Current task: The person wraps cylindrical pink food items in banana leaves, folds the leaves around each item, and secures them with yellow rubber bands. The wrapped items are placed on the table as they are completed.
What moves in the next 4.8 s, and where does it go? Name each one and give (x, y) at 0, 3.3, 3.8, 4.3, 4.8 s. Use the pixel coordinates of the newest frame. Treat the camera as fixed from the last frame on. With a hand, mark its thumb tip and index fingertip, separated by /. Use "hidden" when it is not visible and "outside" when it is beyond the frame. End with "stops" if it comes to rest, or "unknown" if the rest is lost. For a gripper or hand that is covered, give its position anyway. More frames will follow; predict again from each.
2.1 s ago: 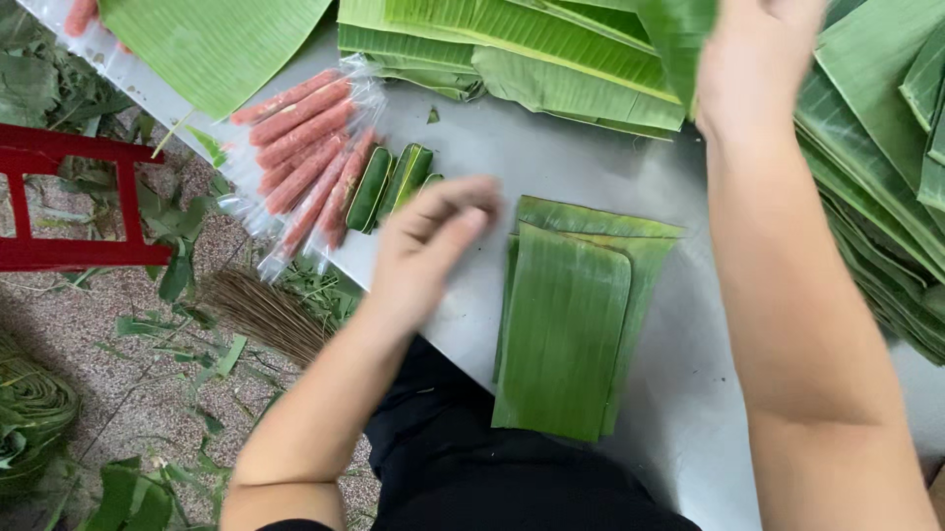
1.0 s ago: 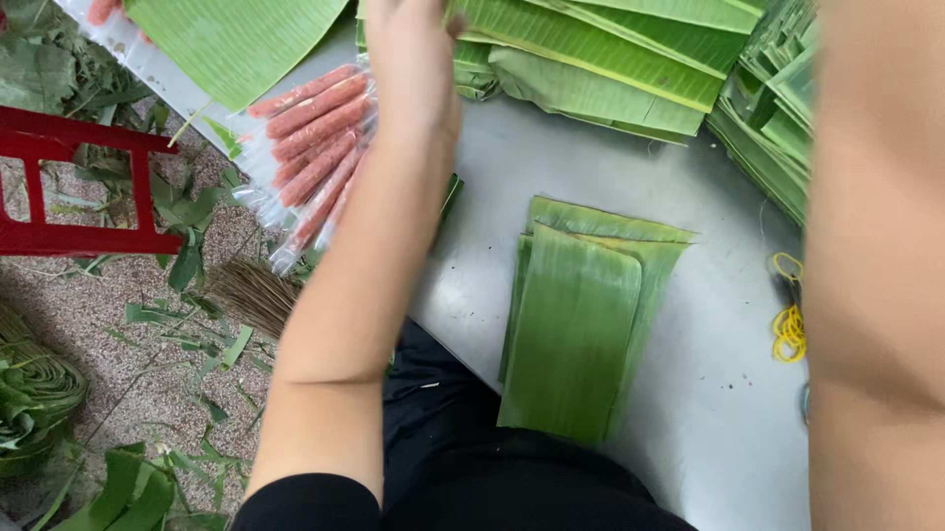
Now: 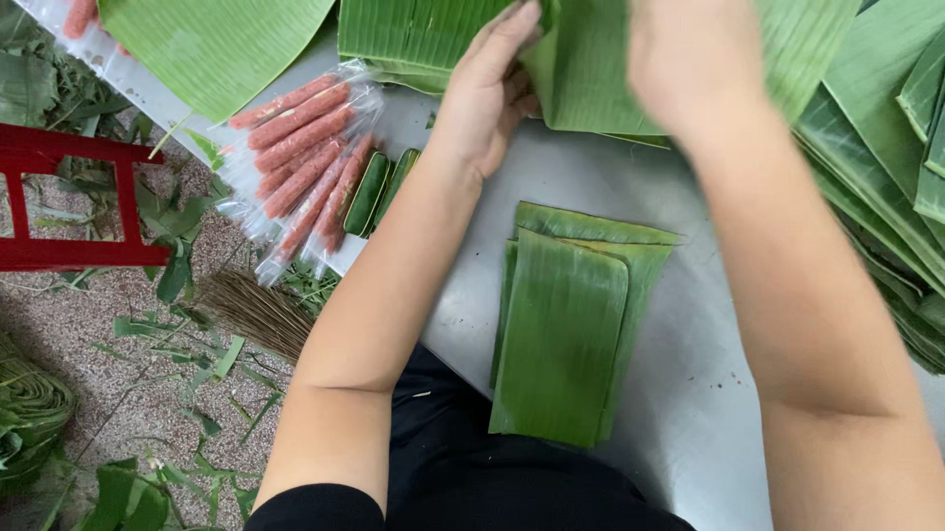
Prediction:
bunch of banana leaf sheets: (620, 59) (596, 26) (506, 40) (382, 59) (201, 88)
large banana leaf sheet: hidden hidden (501, 19) (535, 18) (622, 142)
left hand: (517, 21)/outside outside unknown
right hand: (632, 34)/(634, 16) (570, 99)/(581, 32) (582, 46)/(603, 1) outside (620, 222)/(615, 181)

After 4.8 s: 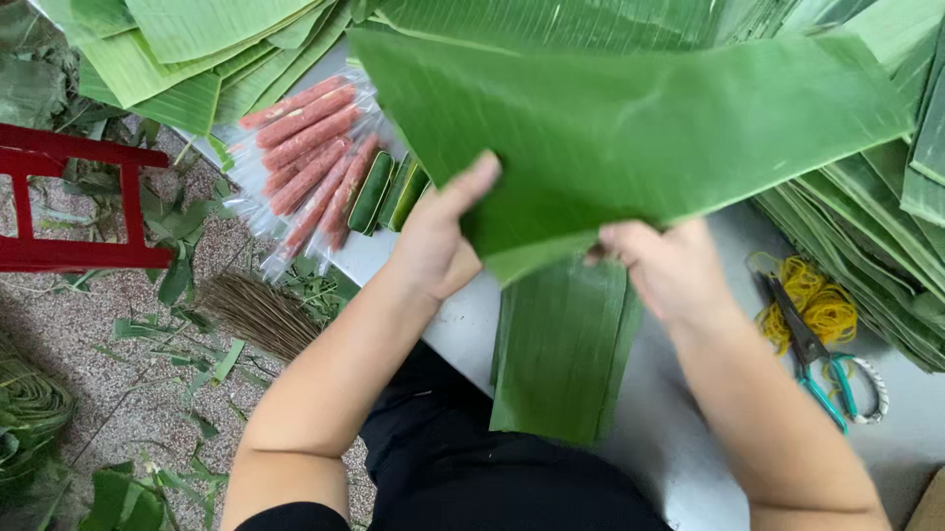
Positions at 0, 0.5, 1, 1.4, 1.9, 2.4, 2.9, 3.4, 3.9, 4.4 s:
large banana leaf sheet: (620, 133) (796, 180) (641, 197) (694, 38) (619, 88) stops
torn banana leaf pieces: hidden (289, 164) (427, 195) (283, 222) (518, 329) (564, 393) (580, 310) stops
pink sausage in plastic: hidden hidden hidden hidden hidden hidden hidden (329, 166) (528, 331) (564, 343)
left hand: (483, 165)/(523, 153) (387, 185)/(397, 172) (455, 243)/(470, 229) (346, 276)/(349, 233) (500, 326)/(542, 319) (562, 421)/(546, 399) (538, 393)/(542, 380) (362, 192)/(341, 179) (524, 333)/(538, 312) (530, 339)/(514, 346)
right hand: (619, 216)/(615, 176) (747, 236)/(748, 185) (653, 216)/(659, 186) (666, 28)/(634, 67) (528, 447)/(513, 366) (564, 393)/(574, 379) (563, 357)/(544, 324) (545, 367)/(536, 332) (569, 366)/(568, 335) (600, 353)/(616, 369)

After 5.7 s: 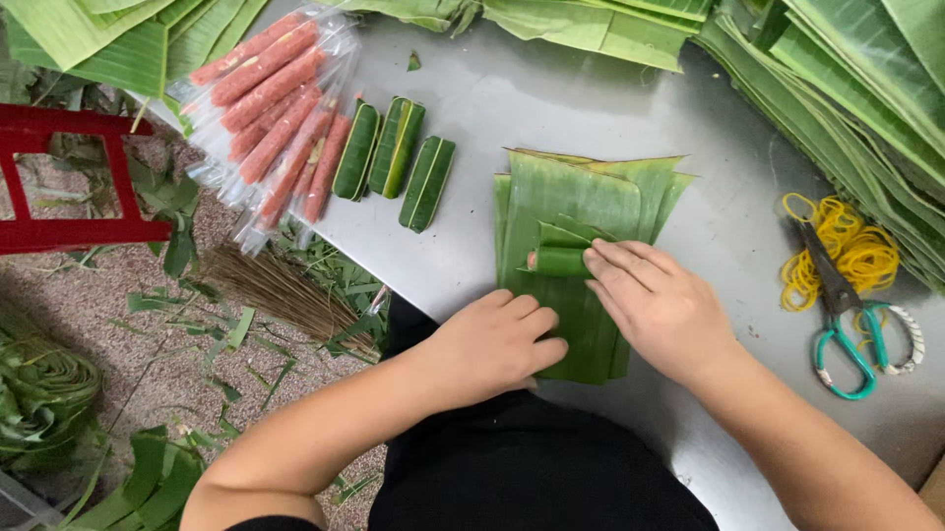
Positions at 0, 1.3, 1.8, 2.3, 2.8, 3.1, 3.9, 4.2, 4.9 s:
torn banana leaf pieces: (561, 258) (566, 301) hidden hidden hidden hidden hidden hidden hidden
banana leaf wrapper: (569, 236) (567, 256) (571, 255) (561, 228) (524, 302) (538, 286) (553, 355) (545, 376) (587, 359)
left hand: (538, 365)/(551, 346) (548, 324)/(560, 297) (551, 291)/(559, 263) (548, 252)/(555, 192) (572, 339)/(563, 284) (561, 318)/(546, 233) (562, 383)/(572, 303) (543, 359)/(605, 347) (557, 401)/(603, 311)
right hand: (597, 288)/(593, 259) (571, 331)/(574, 290) (580, 300)/(580, 266) (579, 255)/(582, 211) (576, 297)/(557, 250) (555, 353)/(543, 295) (565, 382)/(549, 344) (550, 370)/(550, 339) (621, 323)/(609, 315)

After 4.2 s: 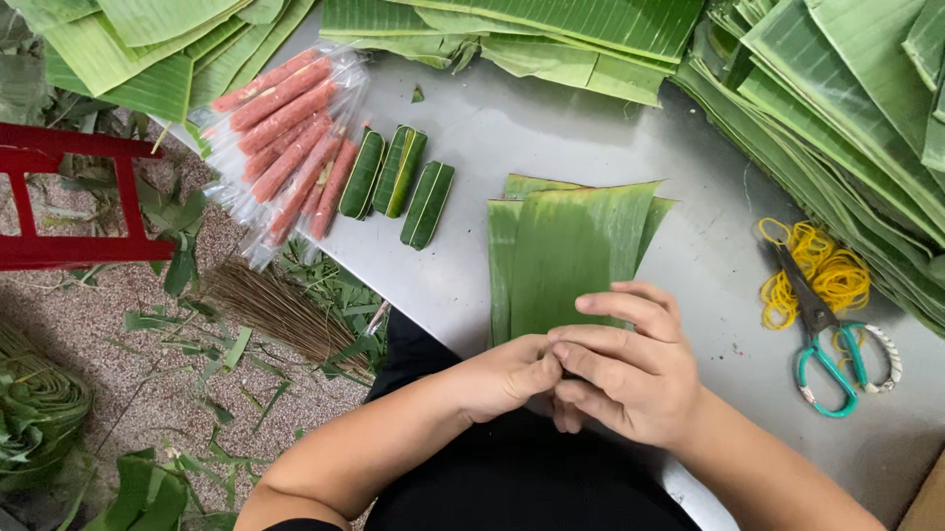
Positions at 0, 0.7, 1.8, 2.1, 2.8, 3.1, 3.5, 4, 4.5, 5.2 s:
large banana leaf sheet: (591, 22) (591, 22) (591, 22) (591, 22) (591, 22) (591, 22) (591, 22) (591, 22) (576, 109) (557, 225)
banana leaf wrapper: (558, 381) (595, 367) (588, 368) (554, 387) (458, 252) (548, 369) (565, 313) (447, 267) (389, 213) (389, 213)
yellow rubber band: hidden hidden (658, 324) (607, 314) (507, 315) (556, 307) (553, 312) (459, 267) (430, 245) (394, 216)
left hand: (552, 367)/(609, 360) (563, 410)/(611, 322) (571, 440)/(590, 298) (538, 447)/(567, 307) (474, 314)/(491, 220) (557, 406)/(527, 335) (575, 375)/(557, 242) (457, 336)/(451, 203) (420, 246)/(431, 200) (472, 274)/(525, 242)
right hand: (559, 378)/(560, 347) (626, 335)/(614, 328) (691, 335)/(691, 327) (621, 305)/(609, 310) (553, 412)/(548, 389) (560, 334)/(535, 285) (601, 360)/(573, 290) (592, 170)/(587, 160) unknown

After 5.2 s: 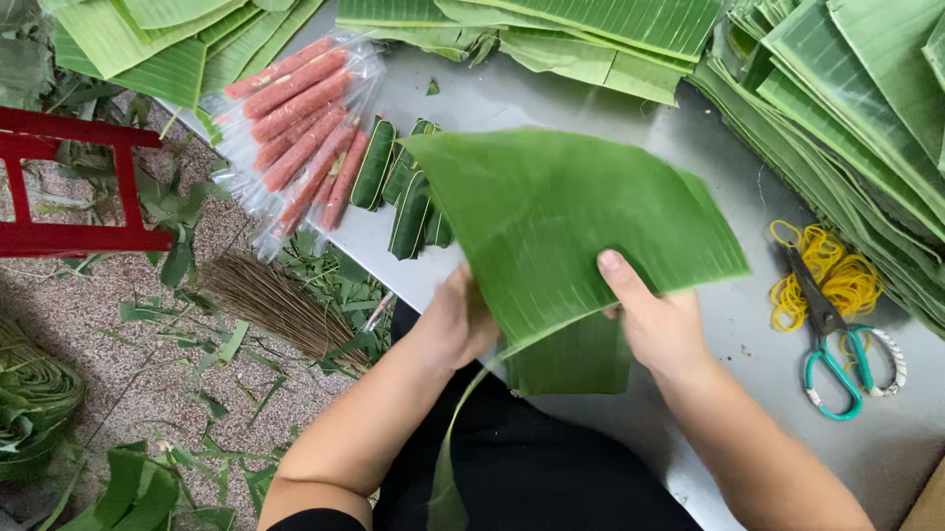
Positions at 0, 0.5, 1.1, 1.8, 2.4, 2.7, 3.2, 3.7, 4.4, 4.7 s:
large banana leaf sheet: (576, 229) (689, 275) (580, 309) (504, 252) (435, 224) (548, 282) (539, 319) (559, 329) (563, 297) (563, 295)
pink sausage in plastic: hidden hidden hidden hidden hidden hidden hidden hidden (392, 136) (546, 319)
left hand: (483, 276)/(535, 244) (428, 196)/(466, 193) (465, 239)/(492, 235) (484, 259)/(518, 233) (465, 256)/(456, 219) (513, 331)/(531, 306) (553, 344)/(566, 323) (529, 326)/(534, 306) (388, 164)/(373, 146) (521, 317)/(535, 307)
right hand: (608, 267)/(605, 253) (673, 345)/(634, 331) (588, 316)/(579, 335) (542, 332)/(545, 328) (542, 464)/(488, 421) (548, 302)/(550, 276) (550, 372)/(560, 333) (578, 340)/(578, 318) (549, 365)/(539, 331) (600, 335)/(592, 342)

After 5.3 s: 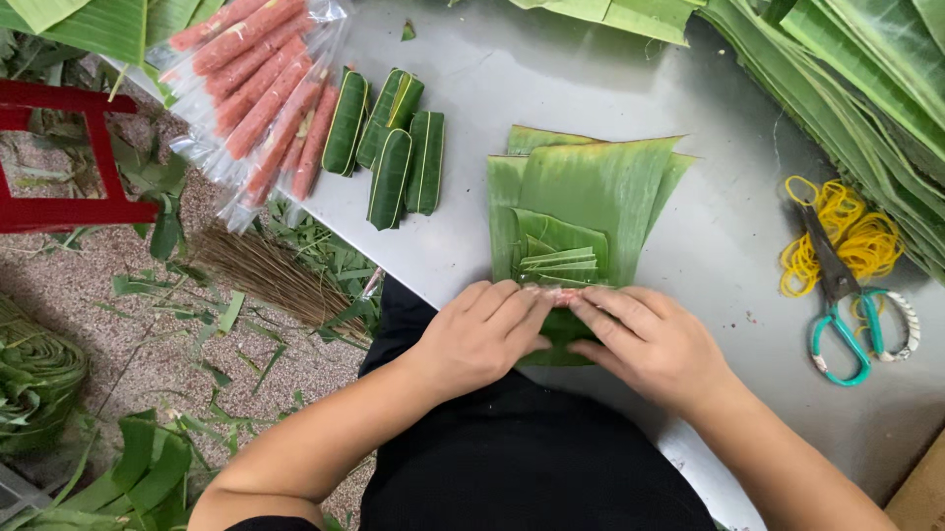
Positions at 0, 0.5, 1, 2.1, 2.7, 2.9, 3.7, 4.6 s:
large banana leaf sheet: (561, 263) (564, 264) (545, 244) hidden hidden hidden hidden hidden
banana leaf wrapper: (588, 214) (588, 214) (588, 214) (583, 261) (577, 257) (577, 257) (576, 272) (573, 301)
left hand: (543, 336)/(544, 300) (544, 302)/(555, 276) (543, 349)/(547, 338) (559, 300)/(566, 261) (557, 284)/(559, 259) (543, 290)/(561, 263) (578, 304)/(584, 235) (567, 355)/(555, 241)
right hand: (585, 338)/(580, 303) (581, 306)/(584, 274) (582, 273)/(580, 250) (584, 327)/(585, 295) (585, 297)/(593, 262) (589, 286)/(593, 247) (603, 307)/(586, 271) (585, 337)/(577, 267)

